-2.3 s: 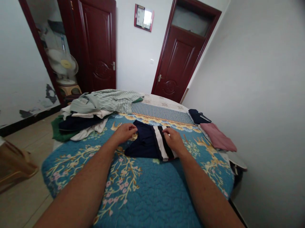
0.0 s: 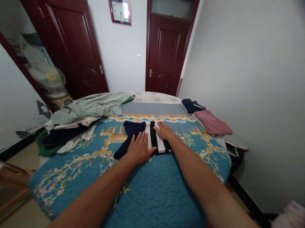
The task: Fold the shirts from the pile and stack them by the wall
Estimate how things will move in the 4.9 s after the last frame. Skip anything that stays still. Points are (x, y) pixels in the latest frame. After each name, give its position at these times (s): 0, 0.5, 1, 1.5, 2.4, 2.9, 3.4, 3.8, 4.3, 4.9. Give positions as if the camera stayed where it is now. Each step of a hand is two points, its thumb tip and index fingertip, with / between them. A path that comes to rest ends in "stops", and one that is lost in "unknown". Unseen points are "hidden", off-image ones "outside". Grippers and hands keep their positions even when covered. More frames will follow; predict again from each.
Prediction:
navy shirt with white and red stripes: (145, 137) (144, 138) (144, 138) (145, 139) (144, 140) (139, 139) (130, 140) (130, 137) (131, 136) (129, 139)
left hand: (155, 147)/(149, 134) (156, 147)/(148, 134) (154, 134)/(151, 126) (149, 128)/(148, 122) (117, 132)/(119, 133) (119, 132)/(121, 132) (121, 131)/(123, 130) (121, 134)/(123, 128) (133, 131)/(135, 127) (133, 131)/(135, 126)
right hand: (154, 127)/(157, 123) (156, 128)/(157, 124) (156, 142)/(159, 132) (156, 142)/(160, 131) (161, 131)/(162, 132) (146, 123)/(150, 120) (136, 127)/(134, 125) (129, 146)/(133, 133) (126, 146)/(133, 131) (124, 158)/(133, 139)

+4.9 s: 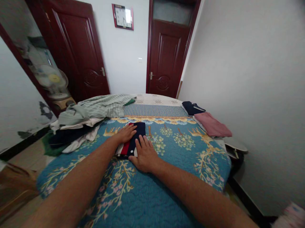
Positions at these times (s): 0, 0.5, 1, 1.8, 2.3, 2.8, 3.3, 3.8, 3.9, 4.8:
navy shirt with white and red stripes: (132, 139) (135, 139) (134, 139) (134, 140) (133, 135) (129, 126) (142, 133) (147, 147) (144, 137) (144, 134)
left hand: (136, 132)/(137, 128) (136, 131)/(137, 127) (133, 149)/(131, 137) (128, 143)/(129, 135) (136, 153)/(133, 132) (114, 127)/(123, 123) (120, 125)/(137, 126) (140, 136)/(146, 135) (134, 131)/(140, 129) (129, 134)/(127, 128)
right hand: (128, 157)/(136, 140) (132, 165)/(133, 148) (139, 139)/(139, 130) (144, 134)/(144, 137) (138, 133)/(138, 134) (157, 121)/(153, 123) (157, 125)/(158, 123) (153, 123)/(150, 126) (157, 122)/(152, 125) (157, 128)/(156, 129)

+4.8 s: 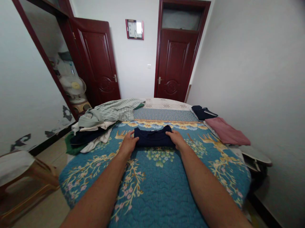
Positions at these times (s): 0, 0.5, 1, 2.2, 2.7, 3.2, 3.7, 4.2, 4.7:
navy shirt with white and red stripes: (153, 137) (153, 137) (154, 139) (152, 137) (152, 139) (154, 140) (152, 144) (150, 142) (150, 141)
left hand: (139, 137)/(137, 131) (152, 143)/(154, 136) (153, 144)/(154, 136) (149, 138)/(146, 129) (139, 136)/(132, 130) (139, 139)/(133, 131) unknown
right hand: (166, 132)/(165, 133) (154, 139)/(151, 133) (159, 137)/(161, 131) (159, 135)/(162, 129) (170, 131)/(173, 128) (166, 135)/(168, 138) (164, 137)/(168, 139) (164, 136)/(163, 134) (165, 136)/(163, 133)

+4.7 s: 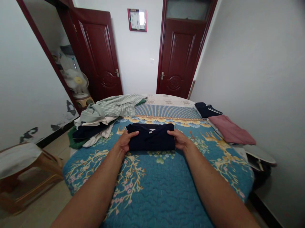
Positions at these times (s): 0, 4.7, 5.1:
navy shirt with white and red stripes: (151, 137) (236, 128) (231, 126)
left hand: (141, 133)/(139, 128) (139, 132)/(141, 133) (140, 134)/(143, 134)
right hand: (167, 133)/(164, 130) (210, 116)/(209, 116) (172, 139)/(173, 134)

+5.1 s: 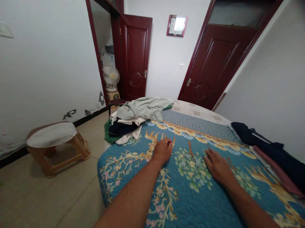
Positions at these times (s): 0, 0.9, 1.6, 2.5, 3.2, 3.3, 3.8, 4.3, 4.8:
pale green striped polo shirt: (144, 108) (144, 108) (151, 108) (176, 133) (177, 135) stops
right hand: (204, 159)/(203, 152) (200, 152)/(199, 147) (200, 151)/(198, 147) (203, 153)/(202, 152) (206, 161)/(207, 161) (205, 163)/(206, 163) (207, 164)/(208, 165) (207, 163)/(208, 163) (201, 151)/(197, 149)

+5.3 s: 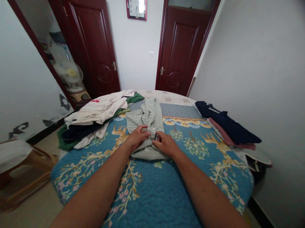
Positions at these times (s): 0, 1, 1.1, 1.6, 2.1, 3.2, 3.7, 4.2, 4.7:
left hand: (151, 133)/(149, 128) (151, 136)/(153, 137) (152, 136)/(153, 139) (148, 136)/(149, 142) (148, 138)/(149, 140) (152, 136)/(153, 135) (152, 136)/(152, 134) stops
right hand: (153, 142)/(153, 135) (154, 138)/(153, 138) (155, 138)/(151, 137) (158, 140)/(154, 137) (156, 138)/(154, 138) (156, 134)/(156, 131) (153, 137)/(153, 135) (154, 137)/(152, 136) (156, 135)/(153, 135)

